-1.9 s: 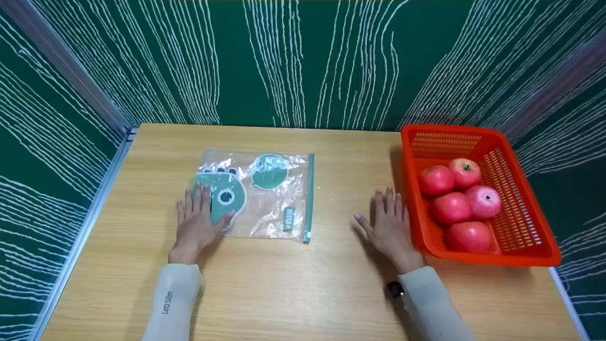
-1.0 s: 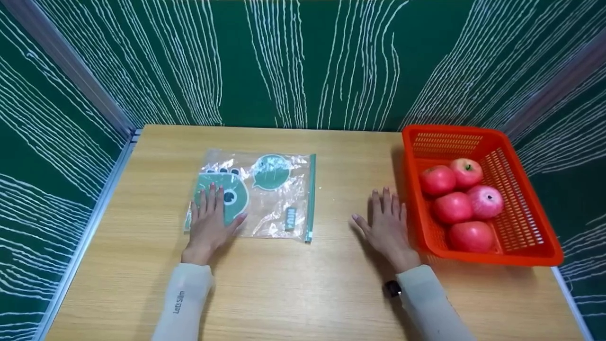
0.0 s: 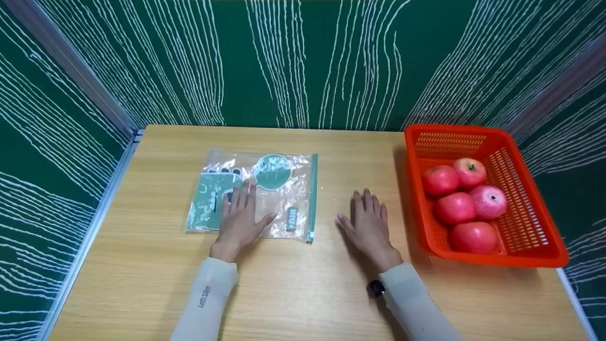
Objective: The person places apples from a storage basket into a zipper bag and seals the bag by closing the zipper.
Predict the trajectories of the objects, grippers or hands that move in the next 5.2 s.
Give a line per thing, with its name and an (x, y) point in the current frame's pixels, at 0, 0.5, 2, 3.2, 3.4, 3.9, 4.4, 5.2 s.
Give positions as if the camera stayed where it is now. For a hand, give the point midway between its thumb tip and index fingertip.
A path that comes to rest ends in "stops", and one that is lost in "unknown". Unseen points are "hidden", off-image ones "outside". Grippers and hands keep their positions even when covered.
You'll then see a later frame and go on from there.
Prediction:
left hand: (276, 197) (290, 198) (325, 206) (319, 204) (320, 204) (322, 206) (320, 202) (315, 195)
right hand: (360, 202) (354, 203) (339, 204) (335, 202) (334, 200) (332, 198) (332, 202) (337, 204)

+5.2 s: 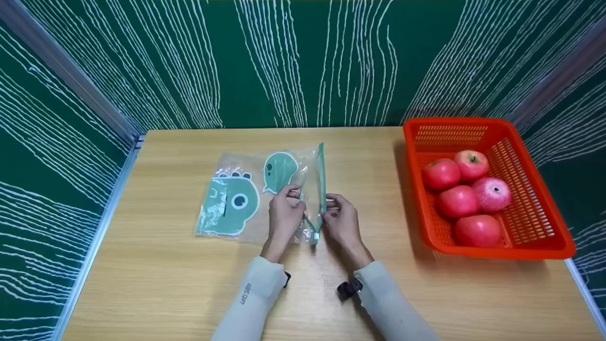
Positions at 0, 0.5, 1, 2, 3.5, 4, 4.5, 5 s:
right hand: (337, 202) (339, 204) (340, 204) (357, 192) (411, 185) (431, 182) (453, 185) (468, 194)

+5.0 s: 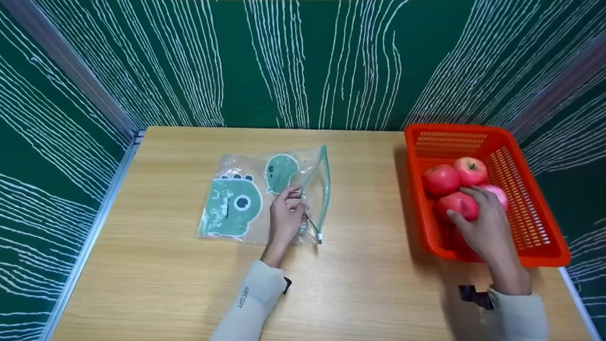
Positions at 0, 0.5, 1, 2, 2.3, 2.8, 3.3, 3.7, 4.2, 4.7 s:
red apple: (461, 240) (461, 240) (461, 240) (468, 234) (467, 234) (468, 234) (468, 232) (472, 231) (478, 228) (482, 222)
right hand: (467, 200) (482, 213) (489, 222) (489, 230) (487, 229) (486, 228) (485, 227) (491, 229) (497, 224) (500, 219)

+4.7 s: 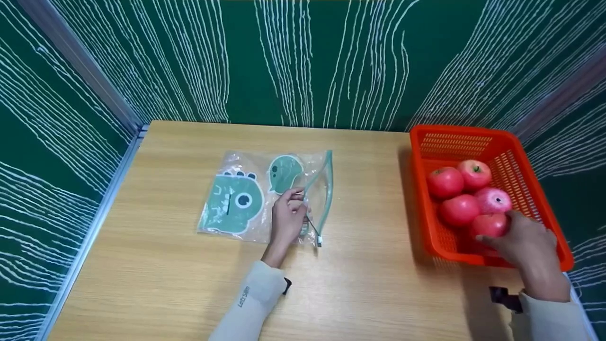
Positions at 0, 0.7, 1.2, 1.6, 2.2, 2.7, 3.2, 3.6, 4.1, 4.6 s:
red apple: (490, 227) (492, 221) (490, 216) (482, 211) (463, 203) (441, 194) (416, 192) (391, 192) (369, 193) (353, 194)
right hand: (504, 223) (504, 218) (502, 215) (493, 211) (475, 203) (451, 194) (427, 192) (404, 191) (383, 192) (366, 193)

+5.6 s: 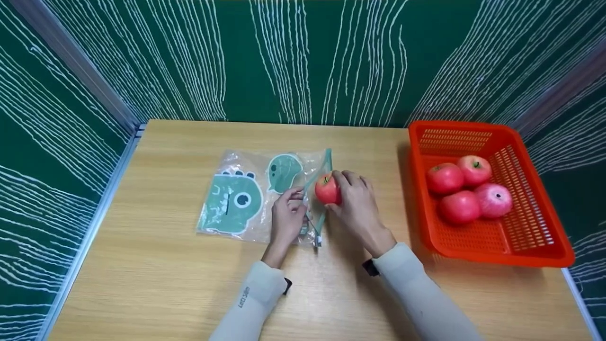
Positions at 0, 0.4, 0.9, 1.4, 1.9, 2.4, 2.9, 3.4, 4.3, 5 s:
red apple: (329, 189) (322, 188) (318, 185) (315, 184) stops
right hand: (342, 187) (336, 184) (332, 181) (327, 180) (325, 181) (326, 182) (328, 183) (332, 182) (380, 178) (411, 182)

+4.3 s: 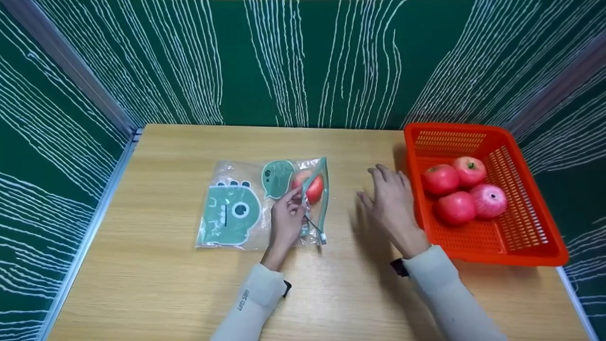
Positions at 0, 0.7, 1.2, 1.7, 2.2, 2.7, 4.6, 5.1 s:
right hand: (376, 180) (407, 183) (430, 183) (451, 190) (464, 196) (468, 199) (471, 203) (471, 207)

